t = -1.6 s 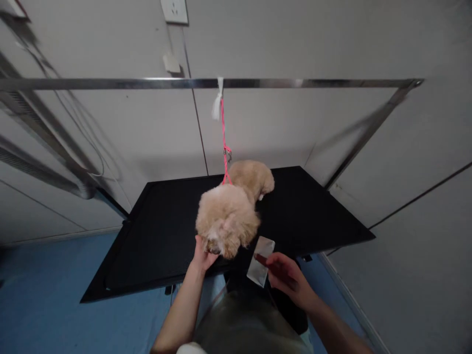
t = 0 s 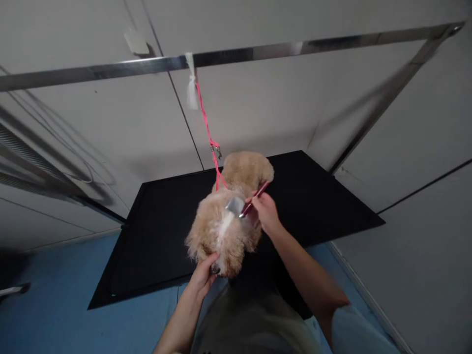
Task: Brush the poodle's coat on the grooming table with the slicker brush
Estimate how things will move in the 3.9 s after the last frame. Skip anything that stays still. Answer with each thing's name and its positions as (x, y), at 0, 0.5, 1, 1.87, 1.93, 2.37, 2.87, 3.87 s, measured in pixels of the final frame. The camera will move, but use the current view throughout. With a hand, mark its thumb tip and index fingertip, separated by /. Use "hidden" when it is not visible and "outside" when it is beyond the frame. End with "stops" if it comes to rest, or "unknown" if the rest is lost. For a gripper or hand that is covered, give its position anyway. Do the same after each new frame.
red-handled slicker brush: (245, 206) (241, 225) (249, 226) (239, 230) (241, 221) (249, 197) (231, 227) (236, 226)
left hand: (221, 253)/(219, 244) (230, 255)/(227, 247) (231, 255)/(230, 248) (226, 250)/(226, 245) stops
right hand: (247, 205)/(249, 203) (247, 212)/(248, 209) (249, 221)/(248, 216) (246, 207)/(248, 202) (248, 202)/(250, 198) (247, 193)/(247, 189) (235, 208)/(234, 205) (242, 207)/(245, 202)

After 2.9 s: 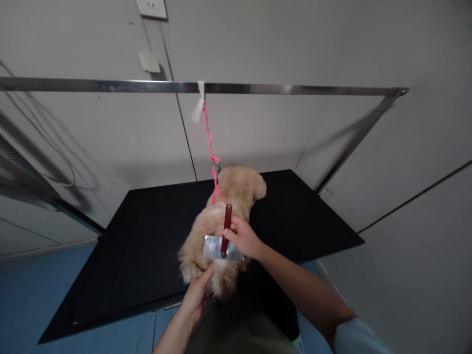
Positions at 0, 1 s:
right hand: (229, 221)/(229, 218) (236, 221)/(239, 216)

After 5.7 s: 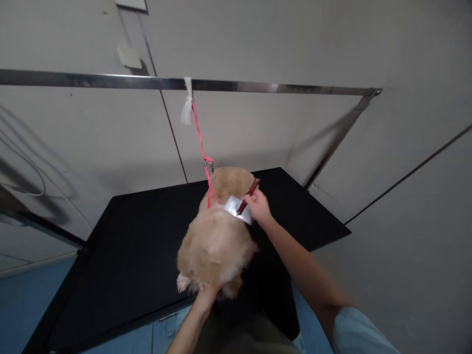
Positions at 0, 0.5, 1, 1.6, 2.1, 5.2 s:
red-handled slicker brush: (243, 206) (238, 219) (231, 231) (224, 245) (242, 224) (210, 289)
apricot poodle: hidden hidden hidden (212, 230) (217, 225) (218, 223)
right hand: (241, 202)/(243, 199) (241, 209)/(243, 206) (238, 218)/(239, 216) (236, 217)/(238, 213) (239, 221)/(241, 218) (212, 310)/(209, 320)

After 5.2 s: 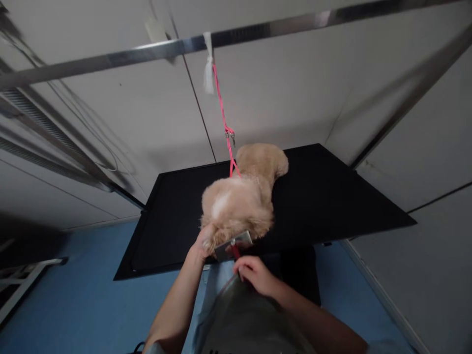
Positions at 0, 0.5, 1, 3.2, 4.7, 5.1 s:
red-handled slicker brush: (235, 249) (251, 248) (226, 248) (266, 172) (269, 169) (284, 164)
apricot poodle: (243, 195) (242, 193) (246, 186) (271, 175) hidden (272, 189)
left hand: (225, 219)/(235, 221) (223, 218)/(232, 220) (210, 185)/(219, 195) (299, 52)/(294, 90) unknown
right hand: (236, 265)/(233, 272) (259, 262)/(251, 266) (231, 253)/(228, 257) (264, 185)/(256, 184) (270, 166)/(262, 168) (269, 187)/(260, 185)

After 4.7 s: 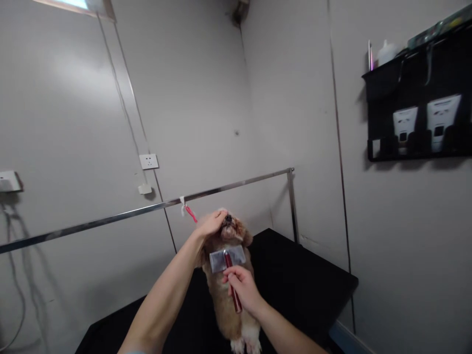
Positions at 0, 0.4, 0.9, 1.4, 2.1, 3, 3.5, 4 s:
red-handled slicker brush: (229, 265) (235, 258) (241, 261) (245, 259) outside (290, 326) (306, 316) (278, 328)
apricot poodle: hidden (230, 282) (234, 279) (235, 269) (243, 299) (239, 290) (237, 286) (234, 289)
right hand: (228, 263)/(224, 265) (230, 281)/(224, 283) (238, 270)/(234, 271) (244, 262)/(240, 263) outside (284, 333)/(284, 337) (302, 325)/(300, 331) (295, 332)/(291, 340)

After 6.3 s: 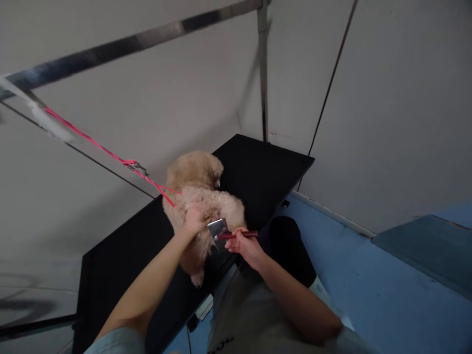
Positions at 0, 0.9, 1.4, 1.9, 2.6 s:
red-handled slicker brush: (223, 235) (273, 228) (231, 234) (224, 254) (236, 230)
left hand: (212, 215)/(211, 213) (219, 203)/(217, 206) unknown
right hand: (248, 223)/(246, 228) (287, 229)/(281, 229) (225, 253)/(235, 254) (219, 258)/(221, 264) (236, 248)/(236, 254)

